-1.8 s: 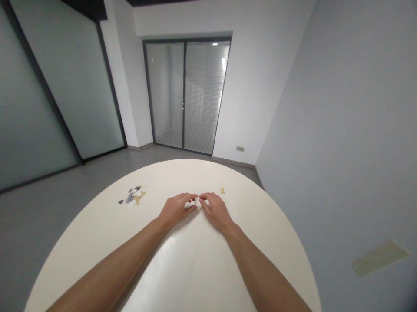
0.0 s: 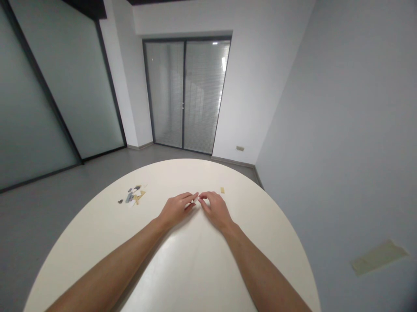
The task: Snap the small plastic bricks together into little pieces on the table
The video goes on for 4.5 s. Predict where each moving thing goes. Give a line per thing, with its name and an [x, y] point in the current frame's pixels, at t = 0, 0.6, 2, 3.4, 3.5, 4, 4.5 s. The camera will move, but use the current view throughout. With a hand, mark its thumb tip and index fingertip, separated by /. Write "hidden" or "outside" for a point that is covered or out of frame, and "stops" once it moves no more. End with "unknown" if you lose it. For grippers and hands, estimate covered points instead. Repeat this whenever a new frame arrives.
left hand: [193, 203]/[200, 195] [190, 202]/[196, 198] [190, 200]/[194, 198] [194, 206]/[199, 205] stops
right hand: [200, 199]/[199, 198] [200, 201]/[198, 197] [198, 205]/[200, 203] [198, 207]/[199, 207] [198, 206]/[199, 207] [199, 205]/[199, 207] [200, 204]/[196, 201]

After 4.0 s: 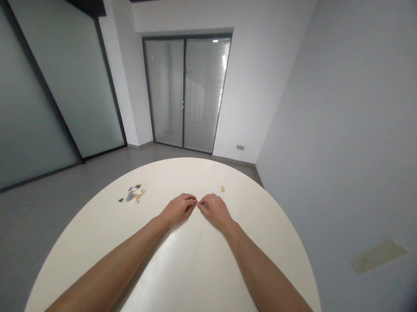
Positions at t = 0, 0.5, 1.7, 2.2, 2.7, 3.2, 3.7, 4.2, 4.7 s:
long tan plastic plate: [141, 192] [141, 192] [141, 192] [141, 192] [141, 192] [141, 192] [144, 194] [164, 194] [184, 195]
left hand: [194, 205]/[199, 204] [194, 204]/[199, 203] [193, 205]/[198, 203] [191, 201]/[195, 200] [172, 193]/[165, 189] [172, 193]/[163, 189] [174, 193]/[166, 189] [175, 193]/[168, 187] [180, 197]/[185, 189]
right hand: [199, 204]/[199, 206] [200, 203]/[197, 200] [198, 204]/[199, 194] stops

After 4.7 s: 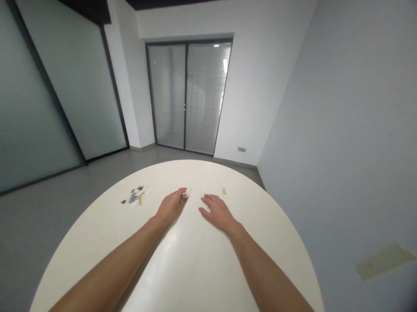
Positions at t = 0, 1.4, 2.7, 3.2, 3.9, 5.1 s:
long tan plastic plate: [184, 197] [198, 205] stops
left hand: [181, 199]/[186, 191] [192, 203]/[193, 203] [192, 202]/[194, 195] [192, 203]/[194, 196] [192, 203]/[195, 197] [198, 200]/[198, 200]

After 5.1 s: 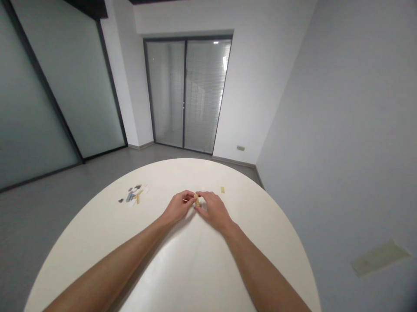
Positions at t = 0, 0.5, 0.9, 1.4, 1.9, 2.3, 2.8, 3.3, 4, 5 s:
left hand: [198, 198]/[197, 199] [199, 201]/[199, 202] [198, 199]/[201, 199] [198, 200]/[200, 195] [196, 201]/[200, 196] [195, 200]/[198, 196] [193, 196]/[195, 194] [194, 197]/[195, 194] [193, 200]/[198, 197] [190, 203]/[194, 204]
right hand: [197, 206]/[196, 195] [197, 205]/[196, 194] [199, 205]/[196, 192] [199, 203]/[199, 192] [198, 203]/[201, 192] [201, 200]/[201, 193] [203, 198]/[203, 196] [201, 201]/[203, 200] [201, 204]/[200, 204] [202, 203]/[201, 203]

